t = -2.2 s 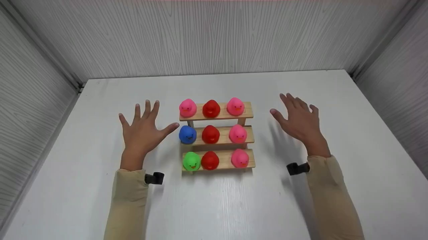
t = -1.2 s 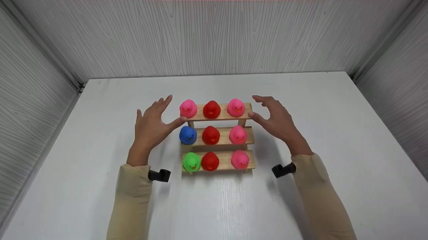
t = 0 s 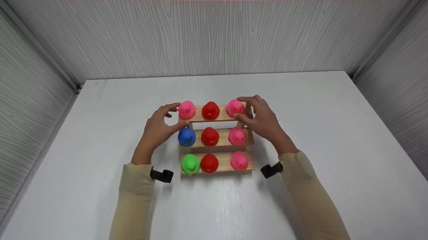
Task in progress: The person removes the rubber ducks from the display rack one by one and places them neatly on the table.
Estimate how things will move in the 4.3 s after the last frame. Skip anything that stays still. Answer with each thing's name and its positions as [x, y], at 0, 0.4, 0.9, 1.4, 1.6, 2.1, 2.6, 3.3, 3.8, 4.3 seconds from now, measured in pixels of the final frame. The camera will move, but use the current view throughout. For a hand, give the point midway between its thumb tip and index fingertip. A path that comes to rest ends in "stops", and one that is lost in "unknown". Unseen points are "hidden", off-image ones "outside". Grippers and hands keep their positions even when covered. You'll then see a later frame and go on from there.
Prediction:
pink rubber duck: [235, 109] [234, 109] [237, 108] [246, 105] [250, 105] [259, 106] [262, 111] [260, 123] [259, 130] [259, 130]
right hand: [233, 105] [232, 106] [234, 104] [244, 102] [248, 102] [257, 103] [260, 109] [258, 122] [258, 128] [258, 129]

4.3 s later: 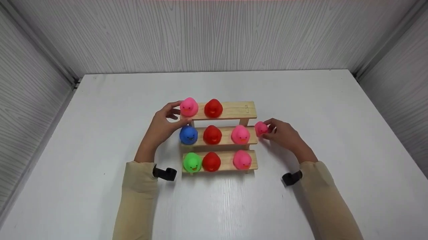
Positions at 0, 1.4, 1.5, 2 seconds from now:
right hand: [260, 127] [258, 116] [258, 114] [247, 108]

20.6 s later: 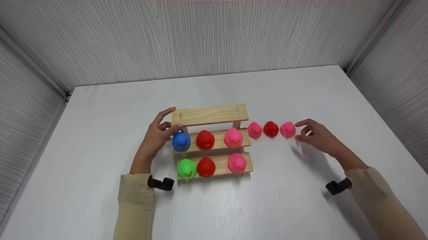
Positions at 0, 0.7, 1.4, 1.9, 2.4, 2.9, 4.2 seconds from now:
right hand: [292, 129] [292, 129] [268, 127] [254, 132] [239, 138] [233, 138] [236, 136]

